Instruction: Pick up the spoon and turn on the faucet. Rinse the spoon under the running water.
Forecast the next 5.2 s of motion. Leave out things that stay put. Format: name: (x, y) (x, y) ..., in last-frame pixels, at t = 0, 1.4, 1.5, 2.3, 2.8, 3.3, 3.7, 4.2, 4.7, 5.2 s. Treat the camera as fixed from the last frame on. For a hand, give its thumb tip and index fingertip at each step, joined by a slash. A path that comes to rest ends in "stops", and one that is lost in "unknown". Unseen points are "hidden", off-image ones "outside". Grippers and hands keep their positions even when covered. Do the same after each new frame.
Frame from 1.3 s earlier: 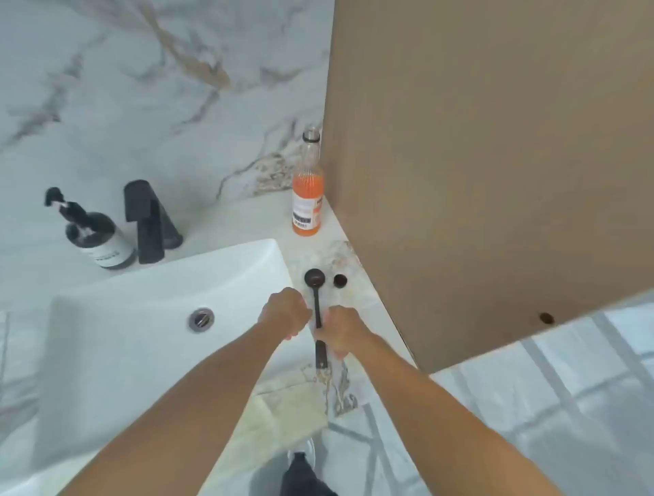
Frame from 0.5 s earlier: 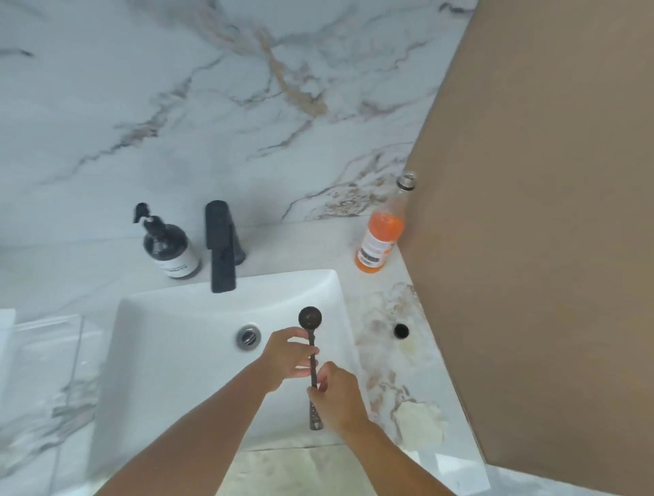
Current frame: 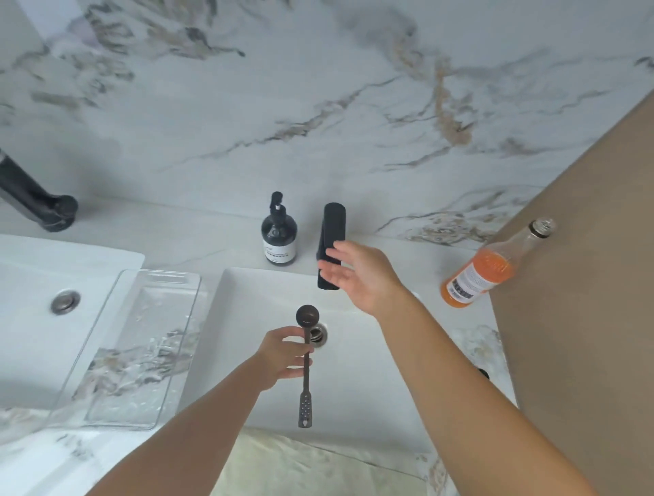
dark long-handled measuring spoon: (307, 366) (304, 347) (314, 349) (316, 351) (305, 343) (343, 293) (368, 292) (339, 297) (304, 302) (292, 300)
left hand: (309, 351)/(310, 340) (322, 294)/(326, 320) (325, 301)/(328, 320) (326, 309)/(329, 321) (321, 314)/(324, 336) (309, 308)/(315, 307) (319, 296)/(330, 300) (300, 314)/(306, 317) (262, 307)/(259, 295) (249, 296)/(249, 287)
right hand: (335, 247)/(333, 249) (331, 301)/(335, 309) (331, 305)/(328, 306) (324, 298)/(324, 307) (328, 305)/(326, 303) (374, 284)/(373, 277) (412, 278)/(409, 280) (376, 271)/(368, 271) (348, 297)/(345, 298) (335, 302)/(329, 302)

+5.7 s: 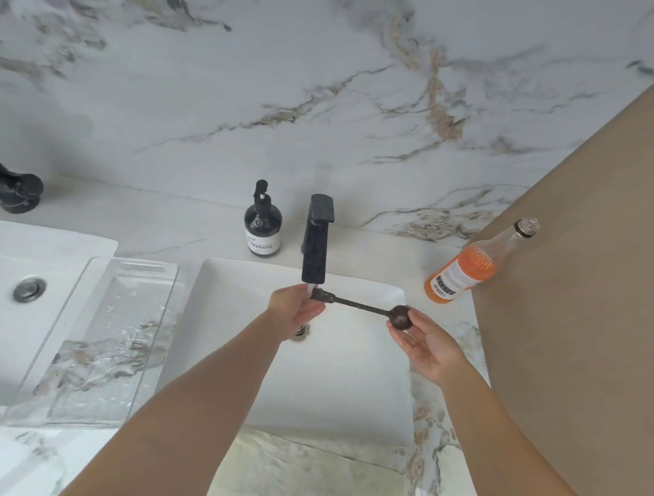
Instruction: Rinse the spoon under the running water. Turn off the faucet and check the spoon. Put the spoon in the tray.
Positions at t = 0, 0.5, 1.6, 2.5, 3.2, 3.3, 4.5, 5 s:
dark long-handled measuring spoon: (362, 306) (306, 305) (291, 348) (274, 226) (285, 228) (299, 238) (247, 345) (216, 329)
left hand: (313, 293)/(318, 291) (260, 297)/(261, 291) (275, 422)/(281, 420) (267, 286)/(278, 280) (283, 259)/(287, 241) (304, 289)/(310, 274) (233, 377)/(231, 390) (191, 361)/(186, 372)
right hand: (406, 314)/(399, 312) (350, 247)/(359, 220) (293, 338)/(282, 338) (280, 234)/(261, 225) (288, 249)/(279, 236) (293, 251)/(294, 242) (250, 335)/(248, 338) (221, 318)/(221, 323)

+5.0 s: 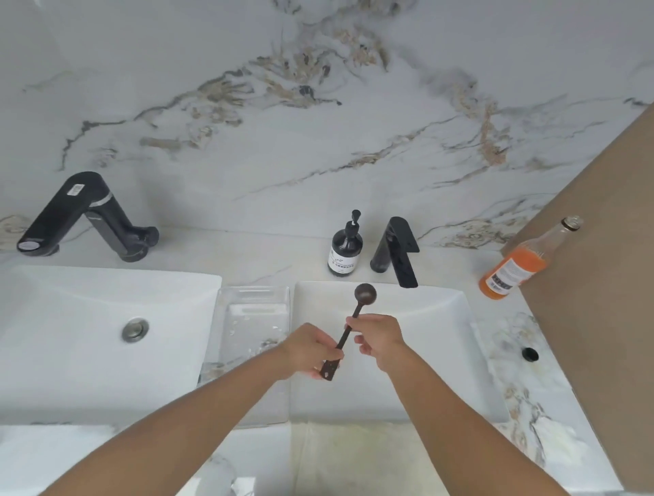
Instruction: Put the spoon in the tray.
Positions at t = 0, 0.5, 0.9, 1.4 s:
dark long-handled measuring spoon: (347, 331) (254, 349) (250, 359) (254, 359)
left hand: (335, 359)/(334, 368) (237, 374)/(244, 380) (237, 383)/(240, 386) (243, 373)/(243, 381)
right hand: (346, 323)/(348, 326) (255, 345)/(257, 336) (259, 352)/(255, 350) (263, 350)/(257, 350)

